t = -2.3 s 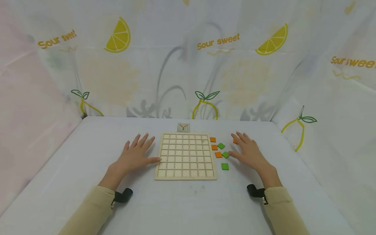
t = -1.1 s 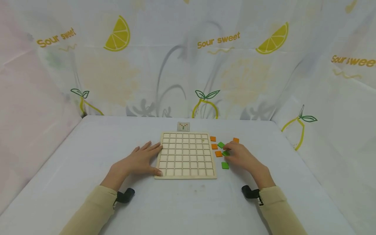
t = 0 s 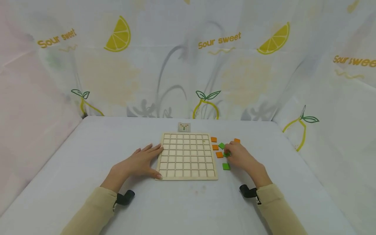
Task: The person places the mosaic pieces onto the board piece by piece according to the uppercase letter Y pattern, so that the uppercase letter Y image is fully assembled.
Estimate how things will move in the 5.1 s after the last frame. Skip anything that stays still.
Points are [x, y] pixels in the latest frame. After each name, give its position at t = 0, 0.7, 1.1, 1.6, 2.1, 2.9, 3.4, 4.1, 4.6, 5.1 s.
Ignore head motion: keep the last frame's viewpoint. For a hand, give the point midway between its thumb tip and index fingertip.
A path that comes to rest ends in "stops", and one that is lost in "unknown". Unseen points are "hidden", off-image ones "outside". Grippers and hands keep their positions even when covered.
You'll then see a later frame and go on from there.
green square mosaic tile: [227, 155] [227, 154] [225, 151] [216, 152] [209, 154] [199, 160] [195, 162] [189, 165] stops
right hand: [224, 157] [224, 156] [222, 154] [213, 155] [209, 156] [199, 162] [193, 164] [188, 167] [186, 168] [186, 170]

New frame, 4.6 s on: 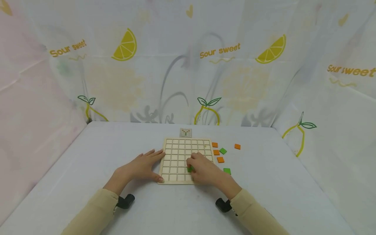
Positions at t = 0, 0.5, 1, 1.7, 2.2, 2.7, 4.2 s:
right hand: [188, 172] [187, 173] [187, 173] [190, 172] [196, 169] [204, 169] [221, 170]

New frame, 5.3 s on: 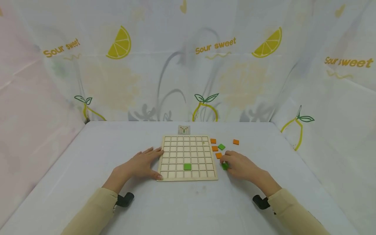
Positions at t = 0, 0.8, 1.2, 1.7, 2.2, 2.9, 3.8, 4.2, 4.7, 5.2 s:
green square mosaic tile: [224, 166] [225, 165] [225, 165] [224, 164] [220, 162] [214, 161] [206, 160] [203, 159] [198, 159] [195, 159]
right hand: [222, 167] [222, 167] [223, 167] [221, 166] [219, 165] [211, 164] [203, 163] [201, 161] [196, 161] [192, 161]

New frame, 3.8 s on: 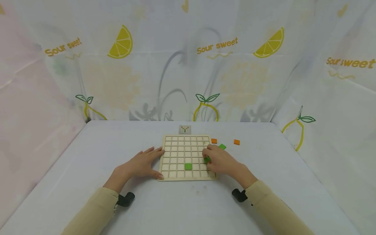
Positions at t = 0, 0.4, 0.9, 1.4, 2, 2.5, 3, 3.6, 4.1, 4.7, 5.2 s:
green square mosaic tile: [207, 160] [204, 159] [199, 159] [196, 159] [191, 160] stops
right hand: [204, 162] [202, 160] [197, 161] [193, 161] [189, 162] [186, 161] [185, 162] [186, 161] [186, 162] [189, 161] [192, 159]

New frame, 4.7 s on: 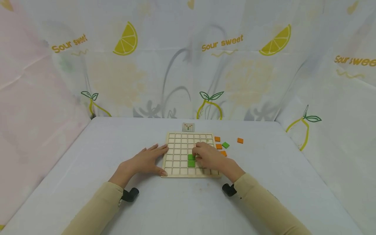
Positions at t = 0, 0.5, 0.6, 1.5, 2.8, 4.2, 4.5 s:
right hand: [192, 159] [196, 157] [197, 157] [205, 156] [220, 149] [223, 150] [223, 150]

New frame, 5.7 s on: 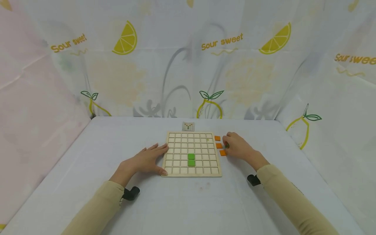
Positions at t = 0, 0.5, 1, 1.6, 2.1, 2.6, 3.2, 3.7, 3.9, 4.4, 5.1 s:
green square mosaic tile: [227, 146] [223, 146] [218, 148] [214, 147] [208, 148] [203, 148] [199, 149] [197, 149] [196, 149] [193, 150] [192, 150]
right hand: [224, 149] [218, 150] [217, 150] [211, 150] [205, 151] [201, 151] [196, 151] [193, 152] [192, 152] [189, 153] [187, 152]

